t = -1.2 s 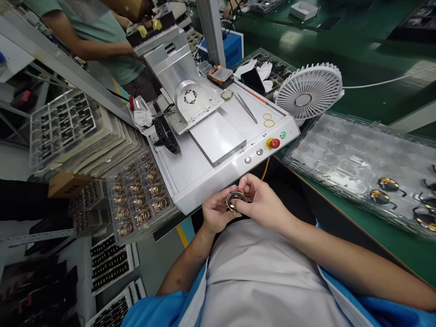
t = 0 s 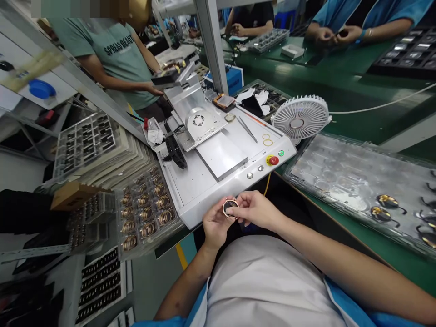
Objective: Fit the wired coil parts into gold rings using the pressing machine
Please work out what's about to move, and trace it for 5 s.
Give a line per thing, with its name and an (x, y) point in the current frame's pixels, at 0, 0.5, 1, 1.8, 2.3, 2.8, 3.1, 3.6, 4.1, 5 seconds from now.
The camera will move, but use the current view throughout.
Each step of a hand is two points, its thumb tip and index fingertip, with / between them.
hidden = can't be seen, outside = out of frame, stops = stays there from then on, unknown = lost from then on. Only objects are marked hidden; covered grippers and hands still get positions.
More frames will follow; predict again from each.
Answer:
gold ring: (173, 66) (173, 66) (173, 66) (173, 66) (173, 66) (173, 66) (190, 81) (201, 60) (300, 163) (284, 174)
gold ring: hidden hidden hidden hidden hidden (152, 200) (132, 196) (171, 70) (179, 71) (179, 26)
left hand: (233, 217)/(225, 199) (245, 219)/(228, 192) (246, 215)/(231, 191) (262, 219)/(256, 202) (196, 200)/(199, 198) (161, 194)/(163, 196) (149, 194)/(150, 199) (188, 77)/(180, 90) (191, 92)/(195, 83) (231, 199)/(232, 192)
right hand: (225, 208)/(238, 205) (239, 158)/(252, 165) (237, 207)/(246, 209) unknown

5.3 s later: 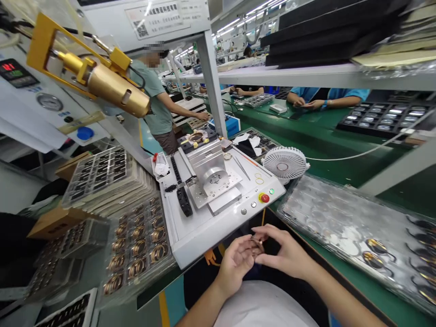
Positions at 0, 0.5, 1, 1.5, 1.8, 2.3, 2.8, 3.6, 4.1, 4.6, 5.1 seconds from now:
gold ring: (256, 246) (246, 247) (250, 250) (261, 272) (250, 268) (229, 263) (252, 271) (236, 253) (237, 257) stops
black and gold wired coil: (375, 245) (352, 244) (327, 243) (301, 241) (256, 246) (227, 233) (243, 232) (244, 250) (238, 256) stops
left hand: (252, 257)/(251, 238) (247, 250)/(245, 235) (251, 254)/(250, 240) (263, 284)/(263, 248) (248, 281)/(253, 242) (233, 277)/(227, 233) (259, 289)/(248, 242) (237, 268)/(233, 243) (243, 275)/(231, 244) (245, 277)/(232, 244) (244, 272)/(233, 245)
right hand: (256, 253)/(252, 230) (333, 234)/(328, 227) unknown

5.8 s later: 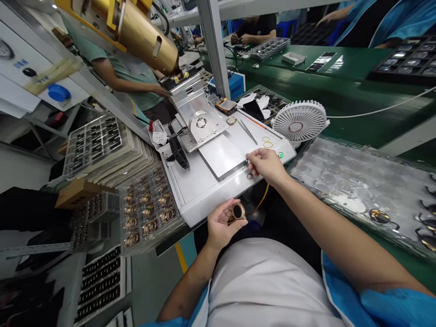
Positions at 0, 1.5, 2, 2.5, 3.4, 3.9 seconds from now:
gold ring: (175, 79) (175, 79) (175, 79) (175, 79) (219, 42) (283, 174)
gold ring: hidden hidden hidden (166, 203) (202, 86) (195, 94)
left hand: (246, 223)/(234, 199) (256, 216)/(254, 206) (183, 202)/(174, 206) (162, 206)/(159, 214) (214, 75)/(196, 91) (205, 117)/(199, 93)

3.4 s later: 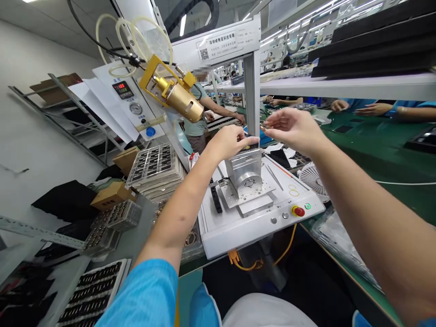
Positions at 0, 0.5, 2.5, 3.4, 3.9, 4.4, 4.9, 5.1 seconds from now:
gold ring: (266, 127) (311, 227) (284, 271) (266, 262) (258, 257) (282, 272) (274, 271) (264, 254)
black and gold wired coil: hidden hidden (356, 263) (274, 243) (259, 228) (276, 232) (276, 240) (276, 246)
gold ring: (242, 138) (236, 143) (228, 131) stops
left hand: (256, 139)/(241, 145) (248, 165)/(244, 148) (288, 285)/(288, 259) (265, 273)/(270, 243) (262, 272)/(255, 231) (291, 296)/(277, 244) (281, 291)/(278, 251) (270, 274)/(263, 243)
right hand: (262, 135)/(266, 125) (306, 229)/(304, 206) (345, 266)/(332, 262) (278, 242)/(275, 249) (270, 198)/(276, 197) (272, 232)/(268, 234) (273, 238)/(275, 241) (271, 244)/(277, 249)

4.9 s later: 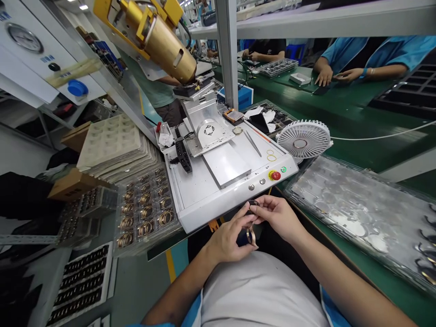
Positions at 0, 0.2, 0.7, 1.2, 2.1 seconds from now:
gold ring: (250, 236) (240, 224) (239, 225) (241, 226) (232, 212)
black and gold wired coil: (253, 207) (252, 214) (243, 226) (241, 226) (232, 212)
left hand: (256, 249)/(254, 216) (246, 239)/(240, 212) (245, 242)/(235, 214) (245, 241)/(235, 215) (236, 223)/(230, 204)
right hand: (249, 207)/(251, 208) (248, 213)/(253, 215) (239, 226)/(250, 220) (240, 227)/(248, 218) (241, 178)/(250, 183)

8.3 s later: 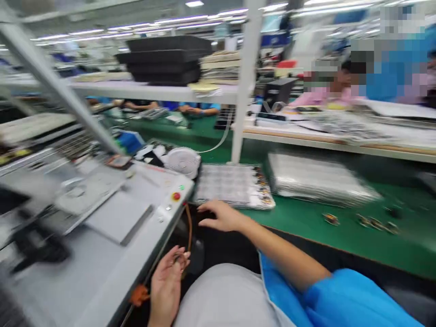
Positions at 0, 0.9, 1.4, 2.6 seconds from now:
gold ring: (180, 263) (174, 270) (180, 264) (152, 269)
black and gold wired coil: hidden (252, 167) (249, 165) (145, 244)
left hand: (175, 264)/(174, 249) (176, 268)/(172, 258) (180, 267)/(176, 254) (140, 277)/(148, 247)
right hand: (197, 225)/(196, 215) (253, 173)/(252, 171) (241, 165)/(244, 166) (147, 217)/(151, 218)

